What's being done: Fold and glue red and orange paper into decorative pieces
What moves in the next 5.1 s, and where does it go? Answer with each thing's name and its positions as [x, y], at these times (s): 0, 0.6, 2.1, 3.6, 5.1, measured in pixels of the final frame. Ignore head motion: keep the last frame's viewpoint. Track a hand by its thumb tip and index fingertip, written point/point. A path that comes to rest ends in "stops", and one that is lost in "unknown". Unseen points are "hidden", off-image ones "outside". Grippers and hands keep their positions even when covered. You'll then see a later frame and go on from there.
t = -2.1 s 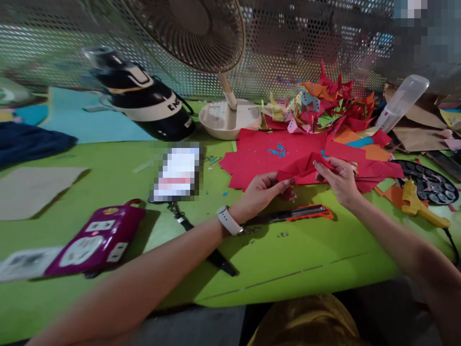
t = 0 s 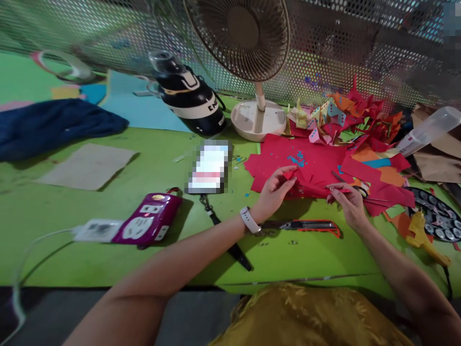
red folded paper piece: [308, 183] [307, 181] [297, 182] [313, 197] [312, 211]
left hand: [297, 178]/[297, 170] [294, 176]/[294, 166] [286, 164]/[285, 158] [301, 183]/[298, 181] [312, 204]/[304, 210]
right hand: [331, 190]/[327, 189] [332, 190]/[329, 186] [355, 189]/[353, 179] [317, 202]/[325, 208] [322, 208]/[311, 207]

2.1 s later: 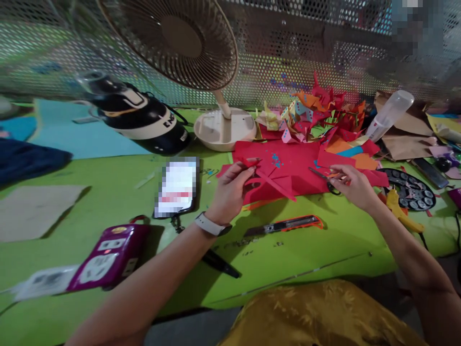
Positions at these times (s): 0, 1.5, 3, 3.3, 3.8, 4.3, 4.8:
red folded paper piece: [272, 184] [291, 195] [292, 209] [291, 210] [291, 209] [289, 204] [292, 208]
left hand: [257, 168]/[255, 162] [276, 184]/[275, 182] [288, 202]/[284, 210] [288, 203]/[283, 211] [288, 203]/[287, 209] [284, 199]/[282, 201] [286, 204]/[284, 197]
right hand: [331, 179]/[329, 170] [295, 199]/[305, 203] [301, 204]/[290, 205] [301, 205]/[290, 204] [301, 206]/[289, 205] [301, 203]/[290, 202] [299, 197]/[302, 203]

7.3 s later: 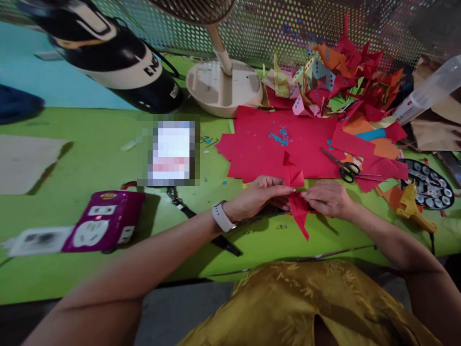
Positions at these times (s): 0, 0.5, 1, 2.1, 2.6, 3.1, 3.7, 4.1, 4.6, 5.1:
left hand: [297, 193]/[288, 196] [300, 194]/[285, 198] [301, 194]/[285, 201] [302, 196]/[292, 200] [297, 189]/[289, 199] [303, 194]/[290, 201] [300, 195]/[292, 204] [300, 196]/[286, 208] [299, 200]/[288, 205] [295, 198]/[286, 202]
right hand: [307, 201]/[300, 202] [307, 198]/[301, 197] [299, 198]/[305, 198] [300, 194]/[307, 199] [302, 194]/[307, 201] [302, 192]/[308, 201] [299, 195]/[304, 203] [300, 199]/[304, 205] stops

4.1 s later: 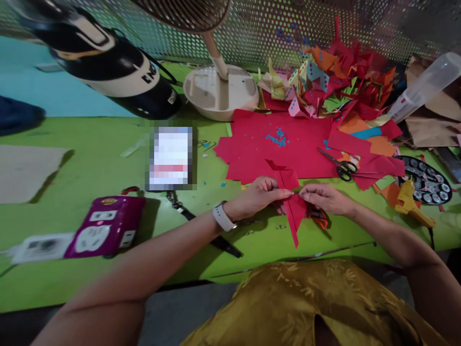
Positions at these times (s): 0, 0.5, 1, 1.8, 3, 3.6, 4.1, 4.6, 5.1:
red folded paper piece: [292, 200] [292, 201] [293, 203] [290, 199] [298, 201] [298, 203] [296, 205] [294, 213] [291, 216]
left hand: [297, 195]/[284, 207] [297, 199]/[286, 205] [292, 197]/[284, 202] [291, 190]/[285, 190] [298, 193]/[291, 198] [301, 196]/[287, 201] [299, 195]/[282, 201] [299, 203]/[289, 205] [298, 206]/[294, 206]
right hand: [298, 198]/[302, 204] [296, 200]/[302, 206] [298, 201]/[305, 206] [306, 198]/[293, 200] [302, 187]/[301, 187] [301, 188]/[302, 170] [304, 184]/[302, 171] [299, 200]/[293, 174] [303, 202]/[292, 176]

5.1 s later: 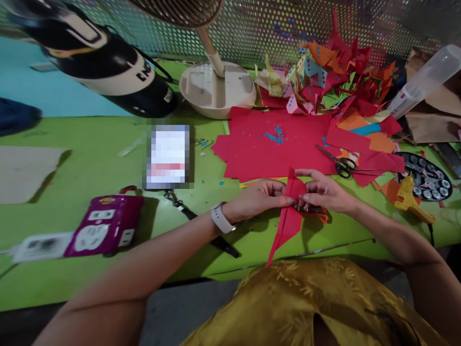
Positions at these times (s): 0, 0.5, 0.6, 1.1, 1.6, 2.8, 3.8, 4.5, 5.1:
red folded paper piece: [290, 213] [291, 215] [291, 215] [292, 208] [294, 208] [294, 167] [299, 155] [295, 166] [295, 167]
left hand: [296, 204]/[292, 203] [295, 207]/[290, 206] [294, 207]/[286, 206] [291, 201]/[286, 200] [293, 202]/[291, 198] [276, 182]/[287, 165] [279, 170]/[278, 151] [281, 183]/[295, 178] [283, 185]/[296, 182]
right hand: [301, 199]/[290, 174] [298, 200]/[289, 179] [298, 201]/[290, 179] [301, 196]/[294, 176] [303, 184]/[300, 178] [318, 165]/[314, 163] [308, 196]/[294, 182] [306, 180]/[302, 169] [307, 180]/[300, 168]

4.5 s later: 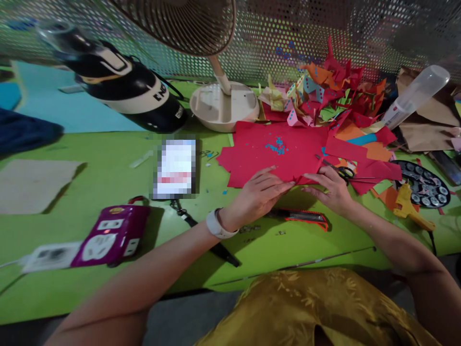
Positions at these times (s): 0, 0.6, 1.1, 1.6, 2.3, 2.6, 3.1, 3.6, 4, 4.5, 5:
red folded paper piece: [295, 175] [295, 176] [290, 172] [292, 178] [294, 179] [293, 174] [289, 172] [284, 169] [283, 171] [288, 174] [283, 172]
left hand: [282, 192]/[295, 187] [283, 194]/[296, 191] [281, 185]/[275, 154] [280, 184]/[278, 183] [279, 181]/[284, 170] [280, 180]/[280, 175] [271, 168]/[270, 167] [271, 175]/[270, 171] [272, 177]/[270, 174] [276, 176]/[269, 182] [274, 174]/[269, 180]
right hand: [306, 188]/[302, 178] [307, 188]/[300, 177] [311, 180]/[309, 169] [310, 182]/[307, 174] [311, 179]/[309, 174] [314, 175]/[309, 168] [325, 166]/[319, 160] [382, 152]/[379, 146] [379, 189]/[374, 185] [359, 183]/[354, 178] [360, 183]/[358, 180]

